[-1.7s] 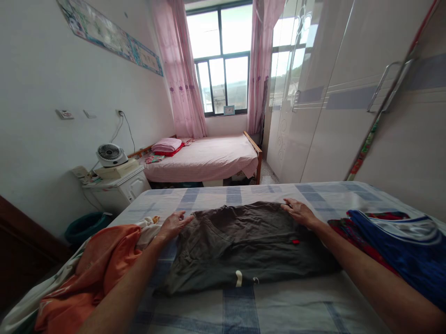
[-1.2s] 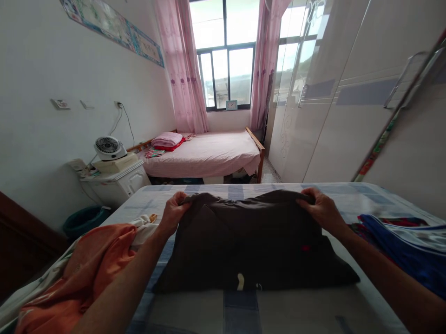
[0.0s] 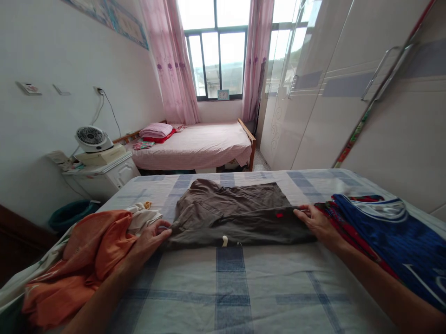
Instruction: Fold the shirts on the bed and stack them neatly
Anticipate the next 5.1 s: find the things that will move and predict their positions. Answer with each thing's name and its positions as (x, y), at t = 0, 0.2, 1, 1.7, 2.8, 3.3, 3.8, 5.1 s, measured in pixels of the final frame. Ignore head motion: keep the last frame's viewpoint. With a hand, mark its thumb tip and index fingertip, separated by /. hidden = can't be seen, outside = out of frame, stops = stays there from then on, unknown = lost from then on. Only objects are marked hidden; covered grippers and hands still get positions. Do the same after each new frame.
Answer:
left hand: (175, 229)/(173, 230) (178, 229)/(177, 220) (209, 222)/(206, 208) (204, 197)/(199, 189) (195, 207)/(196, 200) (173, 228)/(183, 229) (196, 224)/(196, 213) (180, 222)/(189, 218)
right hand: (298, 210)/(298, 209) (298, 221)/(299, 206) (258, 219)/(259, 204) (270, 187)/(275, 180) (215, 214)/(219, 212) (226, 229)/(217, 230) (220, 248)/(216, 228) (295, 210)/(290, 209)

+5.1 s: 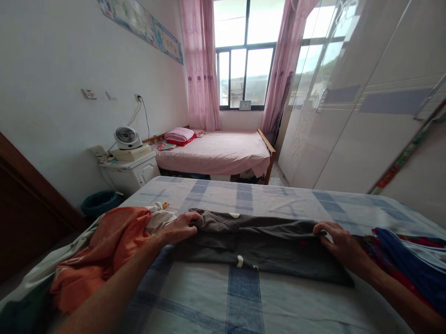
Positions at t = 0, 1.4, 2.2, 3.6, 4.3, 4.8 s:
dark gray T-shirt: (254, 241) (252, 242) (254, 243) (255, 242) (289, 243) (297, 246)
left hand: (195, 229)/(204, 226) (209, 216)/(205, 216) (203, 217)/(208, 208) (201, 225)/(191, 236) (297, 209)/(292, 215) (277, 244)/(276, 225)
right hand: (322, 237)/(316, 235) (256, 223)/(255, 225) (226, 221)/(228, 207) (236, 243)/(241, 224) (313, 219)/(296, 219) (310, 240)/(302, 220)

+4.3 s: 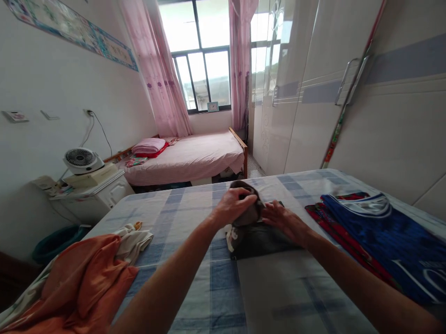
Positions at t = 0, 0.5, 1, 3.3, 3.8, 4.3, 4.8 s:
dark gray T-shirt: (256, 227) (265, 228) (271, 230) hidden hidden hidden (369, 227)
orange T-shirt: (82, 283) (82, 283) (82, 283) (82, 283) (82, 283) (68, 301) (118, 269)
left hand: (254, 197)/(253, 203) (248, 231)/(246, 215) (254, 231)/(246, 212) (250, 265)/(252, 269) (231, 254)/(236, 253) (94, 269)/(98, 265) (135, 205)/(140, 206)
right hand: (273, 201)/(262, 205) (274, 220)/(267, 204) (249, 233)/(243, 215) unknown

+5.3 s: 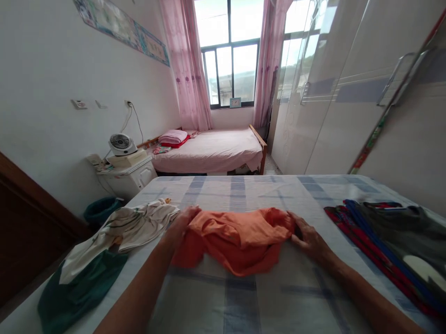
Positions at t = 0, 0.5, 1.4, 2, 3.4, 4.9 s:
orange T-shirt: (236, 238) (245, 245) (231, 212) (266, 254) (242, 215) (248, 245)
left hand: (202, 208)/(204, 211) (226, 233)/(230, 225) (209, 207)/(212, 202) (233, 224)/(229, 218) (204, 174)/(201, 170) (202, 198)/(197, 202)
right hand: (291, 232)/(286, 211) (308, 197)/(301, 192) (270, 199)/(269, 198) (311, 223)/(308, 222) (299, 176)/(300, 173) (282, 192)/(280, 192)

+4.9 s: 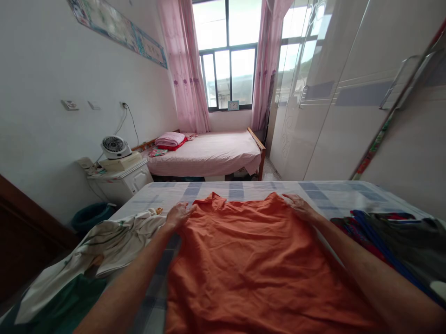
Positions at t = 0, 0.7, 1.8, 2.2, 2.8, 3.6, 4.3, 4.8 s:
orange T-shirt: (247, 260) (249, 236) (244, 233) (249, 245) (249, 245) (241, 157) (252, 232) (253, 252)
left hand: (197, 208)/(191, 213) (199, 188)/(199, 184) (203, 289)/(198, 300) (206, 297)/(204, 306) (202, 216)/(204, 212) (182, 126)/(185, 126) (187, 260)/(199, 260) (185, 237)/(192, 233)
right hand: (284, 201)/(282, 201) (293, 180)/(295, 180) (342, 242)/(344, 250) (352, 249)/(352, 248) (290, 203)/(291, 199) (310, 129)/(314, 130) (330, 237)/(329, 231) (356, 281)/(353, 268)

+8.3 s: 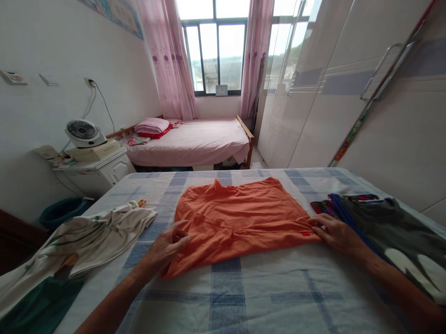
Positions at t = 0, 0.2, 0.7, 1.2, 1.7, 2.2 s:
left hand: (193, 237)/(191, 224) (194, 236)/(194, 220) (189, 237)/(196, 230) (190, 238)/(196, 223) (192, 212)/(195, 205) (193, 188)/(196, 187)
right hand: (312, 227)/(309, 225) (311, 224)/(309, 222) (317, 214)/(315, 215) (301, 215)/(297, 206) (288, 203)/(282, 197) (276, 178)/(273, 178)

